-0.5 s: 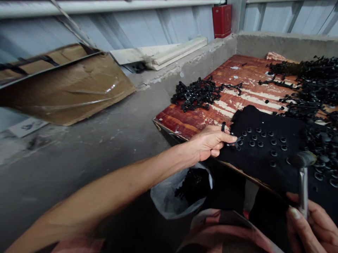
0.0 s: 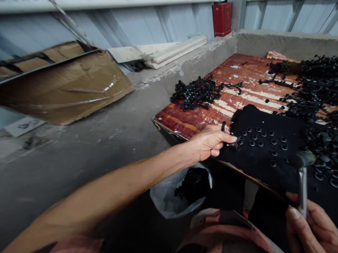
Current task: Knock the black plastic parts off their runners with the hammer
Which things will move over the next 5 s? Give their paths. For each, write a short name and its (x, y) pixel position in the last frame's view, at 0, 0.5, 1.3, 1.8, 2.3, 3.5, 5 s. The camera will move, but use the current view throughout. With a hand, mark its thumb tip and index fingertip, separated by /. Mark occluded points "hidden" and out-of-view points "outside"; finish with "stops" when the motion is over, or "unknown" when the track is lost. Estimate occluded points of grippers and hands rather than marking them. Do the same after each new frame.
small mallet with yellow and black tips: hidden (289, 180) (280, 151) (281, 153) (277, 155) hidden hidden
black plastic branched runner: (229, 137) (229, 136) (229, 136) (230, 136) (227, 142) (246, 151) (248, 152)
left hand: (236, 140)/(228, 134) (236, 140)/(227, 133) (236, 141)/(227, 137) (237, 141)/(230, 138) (241, 138)/(237, 138) (246, 142)/(243, 147) (246, 142)/(244, 148)

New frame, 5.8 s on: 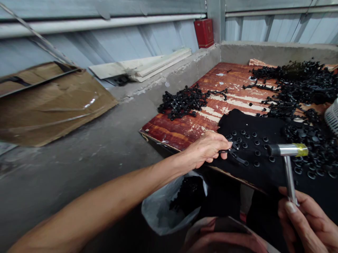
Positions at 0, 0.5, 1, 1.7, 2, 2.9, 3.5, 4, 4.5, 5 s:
small mallet with yellow and black tips: hidden (261, 155) (279, 153) (269, 166) (269, 168) (308, 186) (304, 190) (293, 176) (276, 165) (274, 159)
black plastic branched runner: (233, 153) (232, 153) (232, 153) (243, 169) (253, 178) (248, 161) (253, 163) (265, 186) (252, 189) (258, 186)
left hand: (231, 145)/(228, 151) (232, 146)/(227, 153) (231, 146)/(227, 156) (243, 162)/(240, 171) (249, 185)/(253, 171) (253, 165)/(251, 171) (254, 165)/(252, 171) (263, 187)/(262, 190) (256, 190)/(255, 192) (255, 179)/(255, 188)

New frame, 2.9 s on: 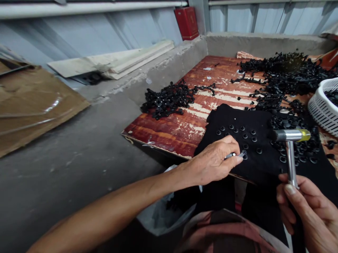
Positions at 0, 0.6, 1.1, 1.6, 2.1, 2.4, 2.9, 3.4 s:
small mallet with yellow and black tips: (292, 173) (289, 177) (278, 165) (262, 157) (260, 150) (271, 152) (280, 172) (265, 154)
black plastic branched runner: (236, 155) (241, 156) (252, 177) (240, 182) (246, 178) (240, 172) (234, 167) (250, 180)
left hand: (241, 158)/(239, 164) (241, 158)/(240, 165) (250, 179)/(249, 182) (243, 182)/(244, 185) (242, 172)/(243, 181) (239, 164)/(235, 176) (236, 164)/(230, 169) (253, 187)/(248, 186)
right hand: (285, 185)/(279, 180) (282, 188)/(276, 181) (267, 177)/(266, 168) (251, 165)/(253, 166) (250, 157)/(250, 158) (260, 160)/(260, 157) (271, 178)/(269, 173) (253, 159)/(253, 161)

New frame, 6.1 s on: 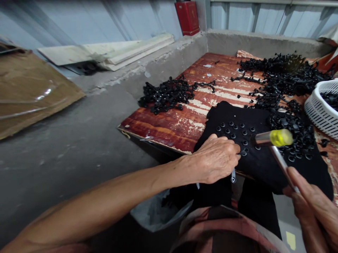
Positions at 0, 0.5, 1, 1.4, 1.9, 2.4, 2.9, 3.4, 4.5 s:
small mallet with yellow and black tips: (286, 171) (274, 166) (277, 168) (280, 170) (259, 160) (262, 155) (290, 173) (289, 173) (296, 168)
black plastic branched runner: (234, 167) (235, 166) (236, 165) (233, 165) (234, 166) (247, 170) (234, 163) (234, 162) (236, 166)
left hand: (236, 157)/(227, 165) (236, 157)/(228, 165) (236, 156)/(228, 163) (232, 157)/(230, 155) (235, 163)/(240, 167) (242, 167)/(244, 169) (240, 142)/(241, 148) (239, 141)/(239, 148) (239, 143)/(238, 148)
right hand: (296, 204)/(293, 176) (292, 202)/(286, 175) unknown

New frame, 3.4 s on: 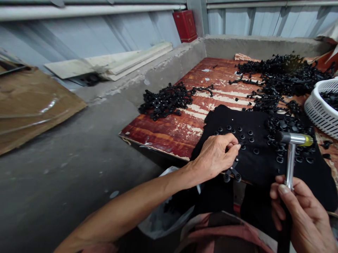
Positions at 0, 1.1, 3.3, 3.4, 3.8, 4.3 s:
small mallet with yellow and black tips: (289, 178) (295, 174) hidden (328, 171) (304, 159) (293, 170)
black plastic branched runner: hidden hidden (258, 88) (260, 104) (270, 170) (259, 177)
left hand: (237, 146)/(237, 153) (237, 147)/(236, 152) (259, 97)/(261, 98) (263, 111)/(262, 110) (266, 176)/(264, 170) (238, 169)/(235, 160)
right hand: (279, 187)/(276, 181) (291, 195)/(290, 163) unknown

